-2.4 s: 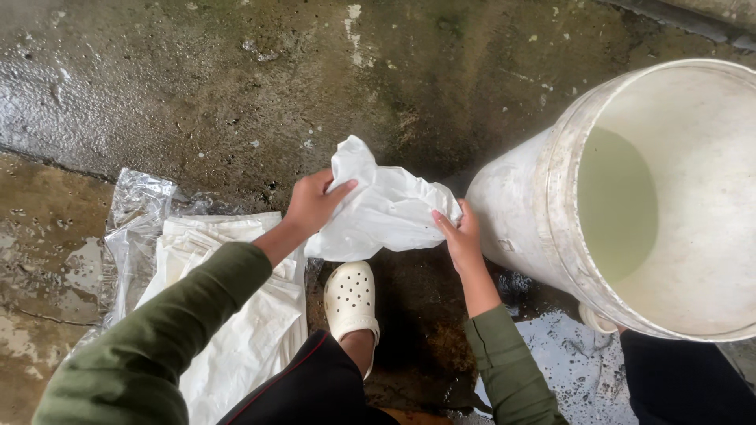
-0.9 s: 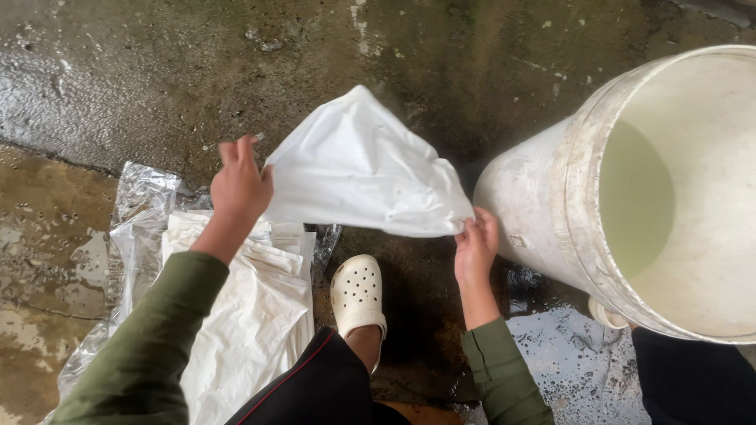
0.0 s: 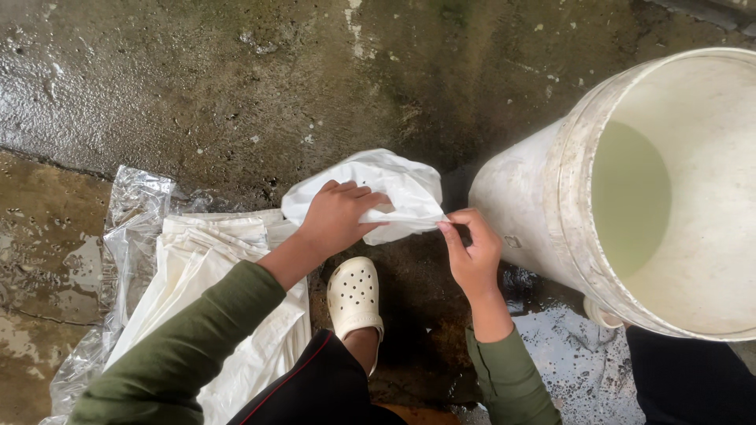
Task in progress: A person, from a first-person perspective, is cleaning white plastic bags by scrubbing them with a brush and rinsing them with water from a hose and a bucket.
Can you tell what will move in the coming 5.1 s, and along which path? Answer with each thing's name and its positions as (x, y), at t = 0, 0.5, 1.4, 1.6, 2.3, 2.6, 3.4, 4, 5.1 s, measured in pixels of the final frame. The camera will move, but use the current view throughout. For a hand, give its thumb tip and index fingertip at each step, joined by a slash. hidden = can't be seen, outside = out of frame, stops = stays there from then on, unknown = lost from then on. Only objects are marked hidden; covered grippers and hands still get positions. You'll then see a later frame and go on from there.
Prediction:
white plastic bag: (384, 189) (402, 217) (387, 198) (373, 201) (412, 177) (410, 175) (383, 186) (322, 174) (356, 195)
left hand: (384, 228)/(387, 206) (412, 230)/(415, 215) (383, 210)/(393, 202) (369, 197)/(386, 185) (320, 310)/(310, 332) (333, 329)/(340, 363) (301, 227)/(274, 195) (173, 156)/(173, 147) (262, 235)/(261, 207)
right hand: (443, 226)/(443, 231) (448, 216)/(444, 224) (433, 220)/(431, 214) (419, 227)/(418, 219) (469, 214)/(469, 218) (461, 213)/(461, 218) (463, 218)/(463, 219) (497, 204)/(495, 211) (487, 227)/(490, 237)

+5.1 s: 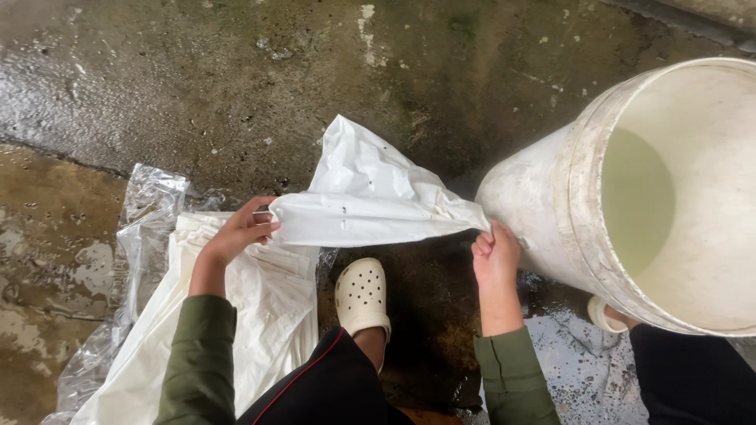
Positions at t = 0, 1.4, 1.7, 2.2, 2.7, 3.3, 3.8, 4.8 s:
white plastic bag: (369, 195) (369, 204) (356, 188) (364, 187) (367, 181) (358, 182) (349, 186) (400, 212)
left hand: (276, 233)/(275, 205) (302, 202)/(294, 194) (281, 196)/(266, 174) (292, 194)/(261, 176) (424, 270)/(436, 260) (417, 270)/(415, 264) (399, 267)/(397, 262) (388, 175)/(376, 140)
right hand: (496, 227)/(499, 237) (451, 246)/(447, 243) (449, 245)/(446, 243) (463, 245)/(459, 246) (464, 228)/(459, 231) (476, 250)/(481, 245) (480, 251)/(487, 253) (478, 293)/(475, 281)

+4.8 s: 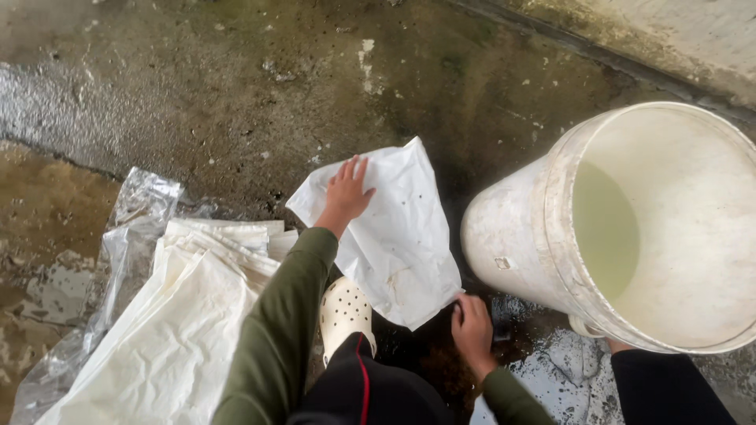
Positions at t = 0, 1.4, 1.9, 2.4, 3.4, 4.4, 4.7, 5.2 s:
white plastic bag: (387, 230) (392, 218) (385, 218) (388, 217) (398, 234) (404, 233) (400, 237) (406, 244)
left hand: (378, 193)/(368, 160) (321, 224)/(298, 201) (316, 211)/(312, 211) (290, 188)/(294, 190) (300, 220)/(303, 192) (329, 215)/(344, 206) (320, 232)/(326, 214) (333, 271)/(338, 221)
right hand: (460, 314)/(457, 302) (469, 281)/(453, 285) (441, 293)/(443, 293) (446, 294)/(450, 295) (462, 324)/(465, 326) (464, 321)/(468, 326) (465, 320)/(468, 327) (485, 321)/(485, 321)

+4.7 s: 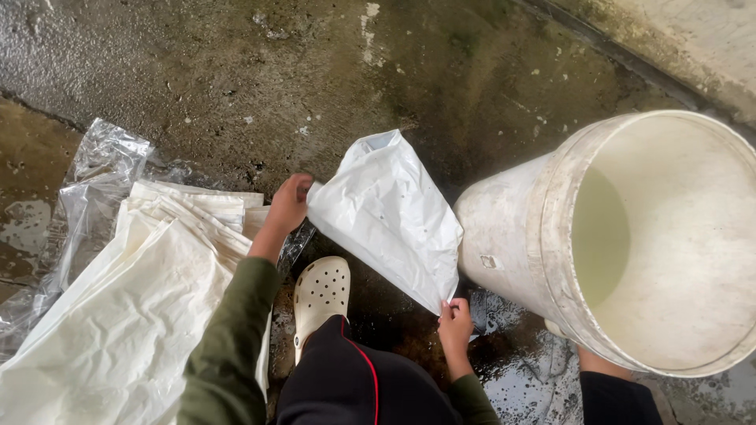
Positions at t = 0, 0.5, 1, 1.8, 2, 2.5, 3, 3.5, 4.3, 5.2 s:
white plastic bag: (390, 218) (395, 225) (394, 227) (389, 220) (378, 181) (349, 195) (354, 200) (365, 208) (362, 208) (370, 214)
left hand: (305, 205)/(313, 185) (315, 247)/(326, 195) (307, 221)/(322, 204) (349, 203)/(328, 179) (320, 173)/(306, 156) (206, 169)/(239, 166) (232, 216)/(240, 198) (248, 239)/(260, 206) (245, 247)/(255, 219) (270, 211)/(269, 216)
right hand: (446, 308)/(448, 315) (466, 311)/(466, 310) (469, 309)/(469, 309) (445, 280)/(446, 274) (445, 269)/(445, 264) (430, 260)/(428, 261) (424, 285)/(428, 282) (435, 287)/(437, 285) (439, 283)/(442, 281) (444, 276)/(444, 276)

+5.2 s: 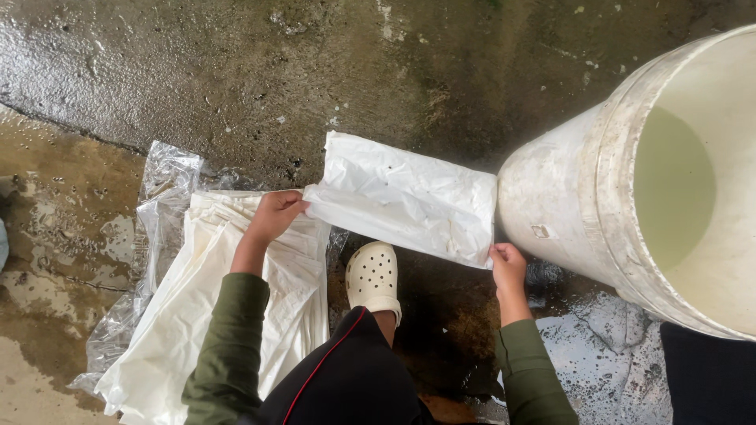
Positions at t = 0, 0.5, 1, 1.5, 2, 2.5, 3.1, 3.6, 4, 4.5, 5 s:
white plastic bag: (405, 198) (400, 200) (405, 208) (400, 205) (389, 195) stops
black scrub brush: hidden hidden hidden hidden hidden hidden (618, 327) outside (616, 226) outside (433, 193)
left hand: (309, 209)/(310, 213) (298, 229)/(315, 200) (310, 191)/(317, 175) (382, 233)/(379, 186) (368, 209)/(365, 156) (338, 218)/(327, 159) (346, 219)/(338, 186) (412, 254)/(426, 216) (380, 223)/(374, 196) (361, 256)/(337, 213) (352, 238)/(341, 218)
right hand: (492, 252)/(492, 252) (495, 252)/(493, 253) (493, 256)/(502, 250) (454, 233)/(470, 208) (449, 210)/(465, 182) (476, 248)/(482, 238) (631, 323)/(650, 333) outside (600, 244)/(589, 243) (749, 115)/outside (421, 212)/(446, 191)

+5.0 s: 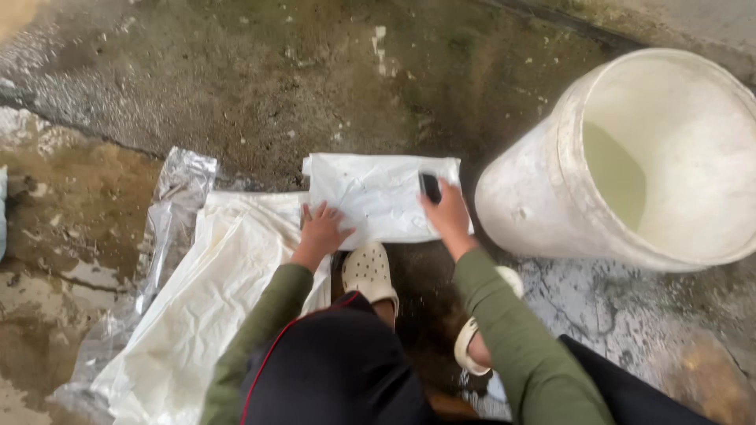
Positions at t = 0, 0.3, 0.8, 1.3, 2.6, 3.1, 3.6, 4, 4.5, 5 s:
black scrub brush: (430, 188) (415, 206) (405, 171) (396, 173) (437, 180) (438, 204) (404, 167) (453, 161) (455, 184) (460, 218)
left hand: (357, 236)/(345, 221) (351, 268)/(355, 249) (348, 239)/(340, 233) (336, 237)/(338, 187) (338, 240)/(337, 188) (333, 238)/(350, 182) (332, 238)/(349, 188) stops
right hand: (421, 203)/(440, 187) (414, 226)/(417, 202) (400, 193)/(406, 171) (393, 192)/(395, 176) (433, 197)/(439, 180) (434, 223)/(440, 202) (404, 188)/(401, 167) (452, 175)/(462, 154) (449, 205)/(458, 185) (454, 238)/(462, 219)

